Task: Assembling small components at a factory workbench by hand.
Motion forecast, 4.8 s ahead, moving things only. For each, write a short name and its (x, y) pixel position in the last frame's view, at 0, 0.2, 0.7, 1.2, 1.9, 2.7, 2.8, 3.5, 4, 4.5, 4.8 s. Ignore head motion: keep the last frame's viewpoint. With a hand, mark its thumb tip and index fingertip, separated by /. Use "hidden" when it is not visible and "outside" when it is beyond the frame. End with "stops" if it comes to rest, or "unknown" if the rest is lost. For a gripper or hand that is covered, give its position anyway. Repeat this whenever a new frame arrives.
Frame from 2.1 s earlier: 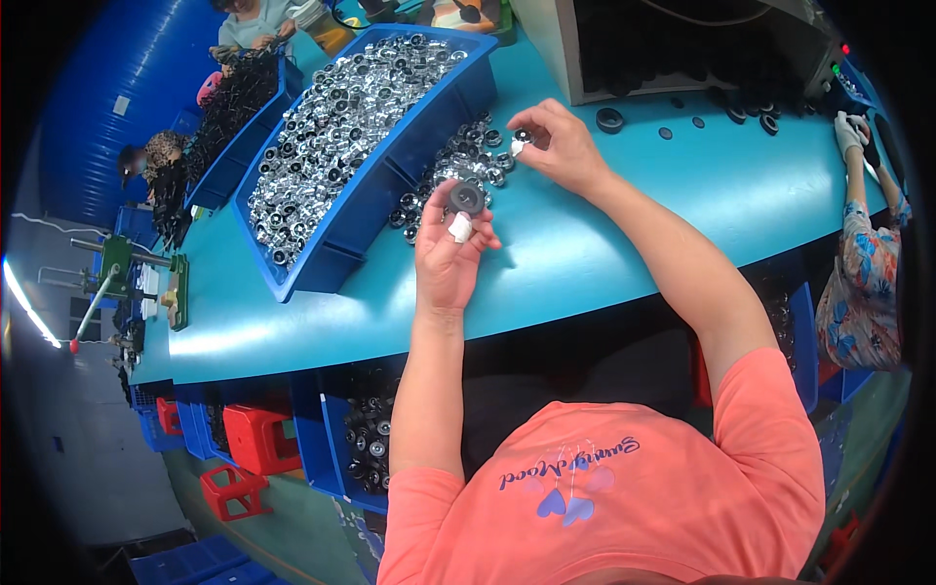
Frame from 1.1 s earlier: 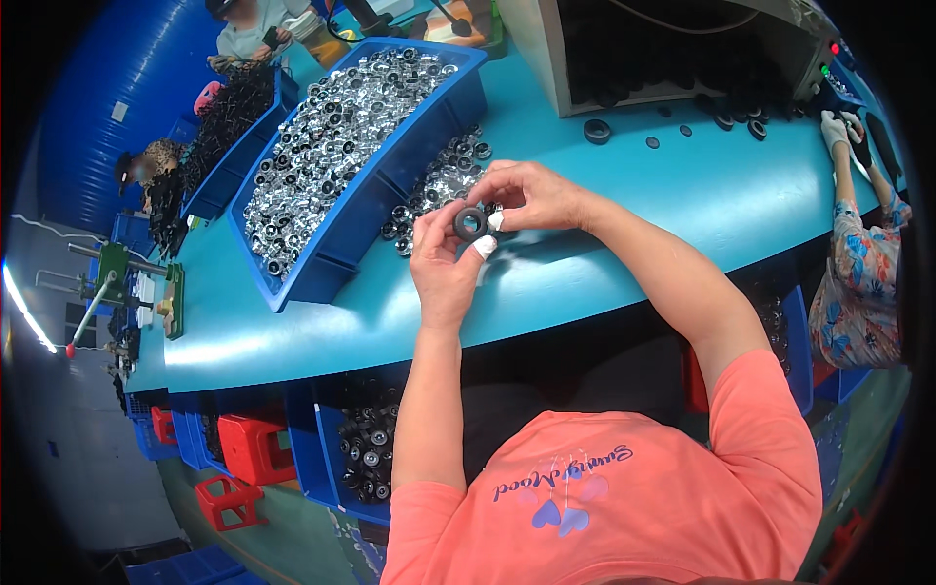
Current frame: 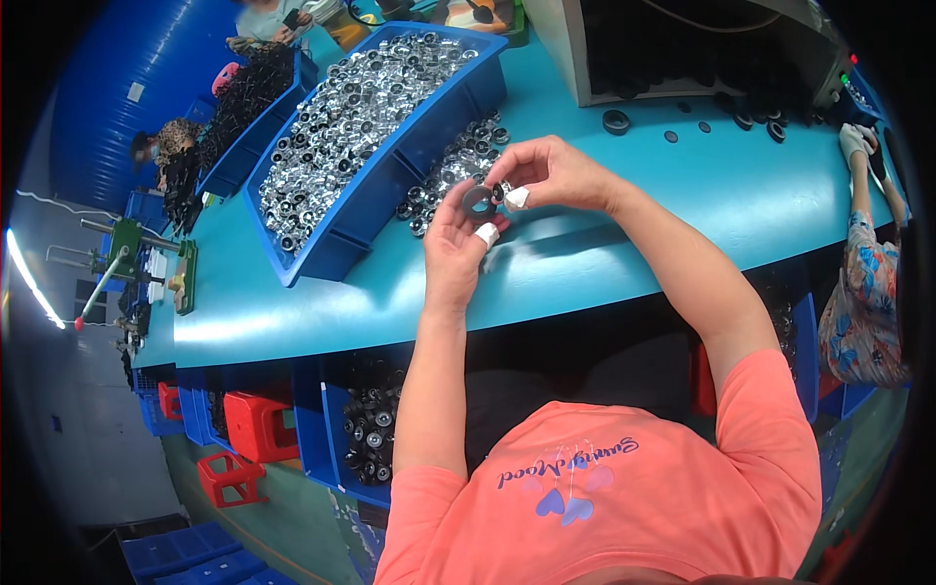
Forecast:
chrome toy wheel hub: (500, 192) (501, 190) (504, 173) (504, 173) (499, 189) (491, 205) (492, 207) (485, 211) stops
right hand: (512, 207)/(489, 185) (512, 209)/(491, 184) (515, 184)/(497, 169) (517, 182)/(497, 165) (506, 204)/(487, 180) (497, 219)/(485, 201) (497, 220)/(483, 202) (495, 210)/(485, 202) (492, 216)/(488, 219) (491, 208)/(475, 200) (489, 212)/(475, 206)

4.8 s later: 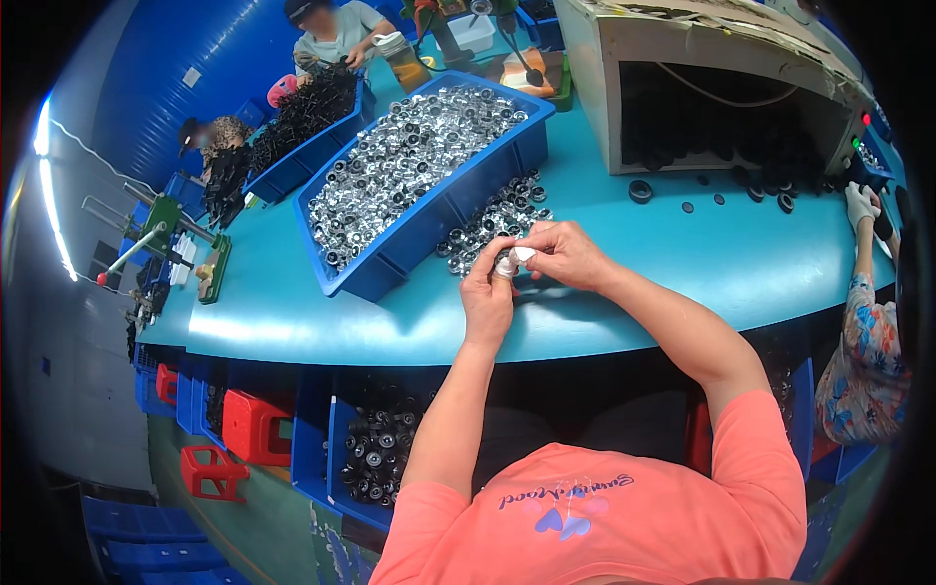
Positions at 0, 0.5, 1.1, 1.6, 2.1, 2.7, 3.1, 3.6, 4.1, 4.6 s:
black rubber toy tire: (506, 259) (511, 260) (509, 258) (519, 259) (512, 261) (413, 368) hidden hidden hidden hidden
chrome toy wheel hub: (510, 259) (515, 258) (509, 258) (511, 260) (512, 261) (415, 367) hidden hidden hidden hidden
black rubber toy tire: (641, 190) (641, 190) (641, 190) (641, 190) (641, 190) (635, 194) (631, 197) (504, 287) (491, 292) (491, 296)
left hand: (509, 260)/(512, 242) (509, 260)/(514, 242) (530, 270)/(511, 234) (526, 274)/(517, 240) (533, 270)/(519, 240) (435, 363)/(408, 343) (404, 401)/(388, 374) (475, 274)/(510, 257) (464, 279)/(496, 264) (463, 284)/(493, 267)
right hand: (520, 261)/(508, 254) (522, 258)/(509, 254) (520, 251)/(513, 253) (522, 262)/(520, 252) (522, 246)/(517, 251) (609, 197)/(611, 186) (627, 213)/(632, 183) (539, 260)/(525, 231) (541, 245)/(530, 232) (539, 244)/(532, 231)

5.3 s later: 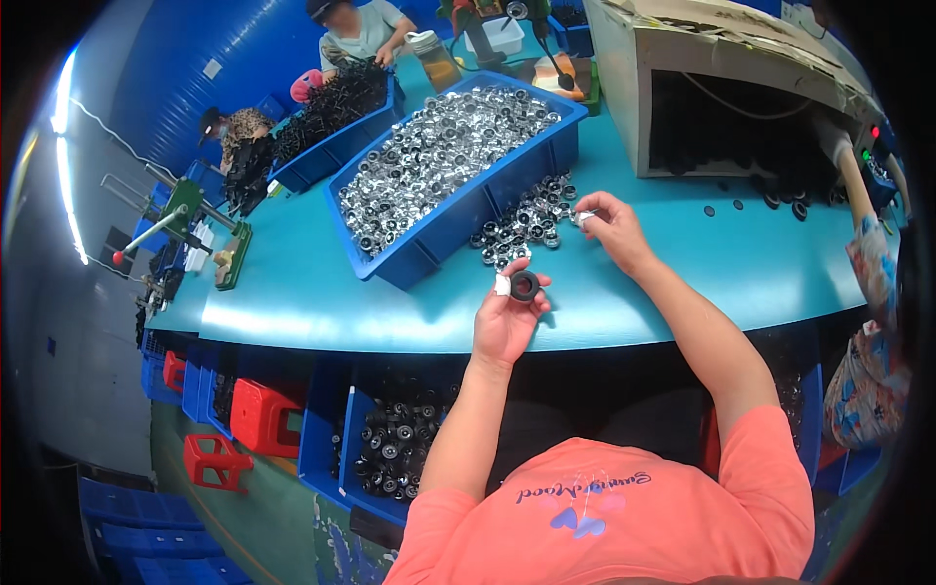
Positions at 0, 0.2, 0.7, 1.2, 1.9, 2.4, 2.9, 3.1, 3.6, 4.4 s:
black rubber toy tire: (524, 285) (522, 286) (523, 286) (521, 287) (543, 292) stops
chrome toy wheel hub: (581, 216) (582, 214) (577, 220) (560, 243) stops
left hand: (496, 276)/(523, 262) (495, 277)/(522, 263) (498, 272)/(524, 259) (491, 272)/(522, 258) (571, 301)/(554, 271) (570, 301)/(556, 273) (564, 300)/(552, 274) stops
right hand: (580, 222)/(577, 212) (579, 224)/(575, 207) (572, 232)/(571, 217) (562, 254)/(557, 241) (567, 257)/(556, 243) (569, 259)/(558, 246) (569, 259)/(557, 248) (565, 264)/(558, 252) (562, 264)/(555, 251) (557, 259)/(565, 247)

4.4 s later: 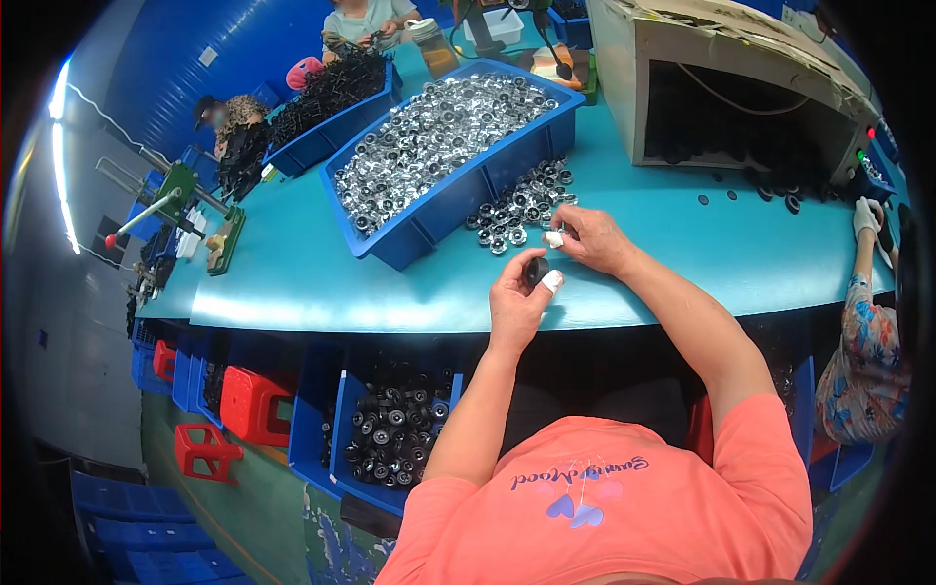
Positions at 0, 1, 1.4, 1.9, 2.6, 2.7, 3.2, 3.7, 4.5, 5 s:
black rubber toy tire: (537, 271) (535, 274) (535, 274) (523, 259) (523, 238) (524, 238) (530, 244) stops
chrome toy wheel hub: (557, 231) (556, 223) (555, 223) (559, 219) (548, 230) (548, 231) (542, 241) (539, 243) stops
left hand: (557, 280)/(546, 256) (556, 283)/(544, 256) (556, 285)/(543, 256) (539, 266)/(531, 242) (502, 229)/(526, 219) (504, 229)/(529, 219) (522, 234)/(538, 222) (542, 246)/(538, 226) stops
right hand: (552, 241)/(560, 229) (558, 237)/(557, 216) (551, 237)/(558, 220) (558, 233)/(557, 212) (548, 241)/(547, 215) (548, 242)/(547, 218) (548, 249)/(544, 233) stops

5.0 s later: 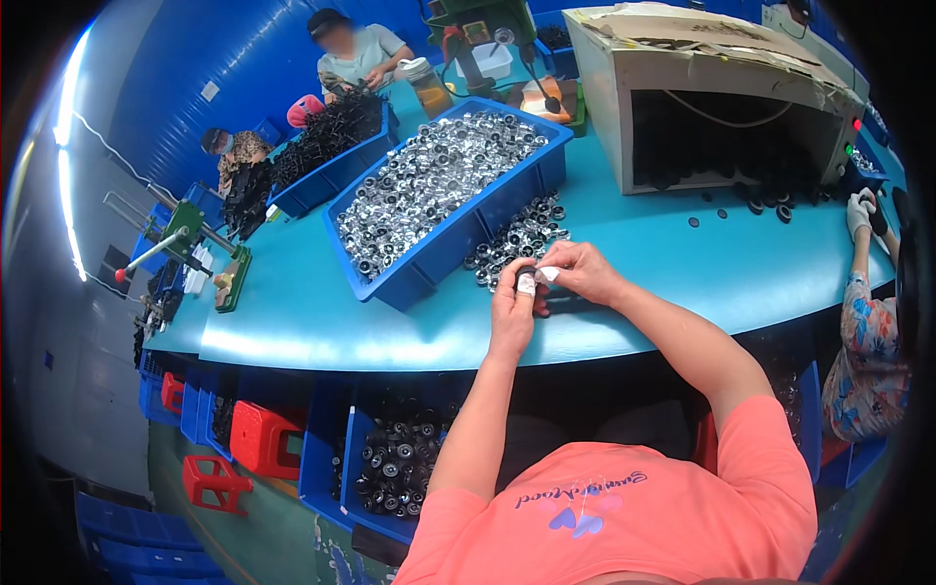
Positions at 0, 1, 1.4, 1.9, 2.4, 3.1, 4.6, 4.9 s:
left hand: (531, 279)/(533, 264) (553, 295)/(540, 257) (553, 293)/(538, 258) (552, 292)/(539, 258) (554, 293)/(536, 261) (539, 285)/(533, 270) (560, 299)/(547, 270) (560, 299)/(547, 272)
right hand: (541, 279)/(535, 276) (538, 277)/(536, 279) (542, 281)/(543, 275) (540, 279)/(541, 274) (541, 280)/(533, 279) (546, 280)/(537, 277) (571, 300)/(563, 287) (575, 301)/(567, 291)

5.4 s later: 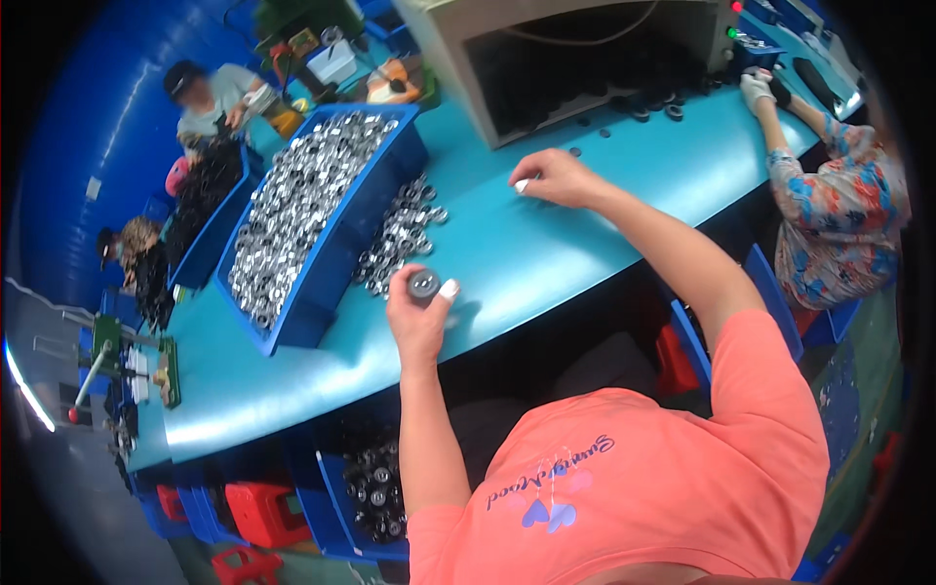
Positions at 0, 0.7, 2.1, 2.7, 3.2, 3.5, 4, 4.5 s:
black rubber toy tire: (423, 285) (438, 279) (421, 349) (410, 385) hidden hidden hidden hidden
chrome toy wheel hub: (423, 284) (439, 277) (421, 349) (410, 384) hidden hidden hidden hidden
black rubber toy tire: hidden (521, 125) (481, 180) (482, 180) (481, 183) (437, 226) (415, 265) (410, 260)
left hand: (453, 285)/(428, 269) (468, 287)/(442, 260) (444, 358)/(410, 336) (428, 391)/(400, 374) (373, 444)/(348, 420) (406, 274)/(411, 249) (387, 268)/(403, 244) (389, 268)/(402, 237)
right hand: (521, 191)/(516, 184) (515, 139)/(512, 122) (483, 191)/(468, 183) (483, 192)/(470, 179) (483, 199)/(473, 174) (453, 245)/(424, 206) (422, 272)/(397, 256) (446, 230)/(431, 211)

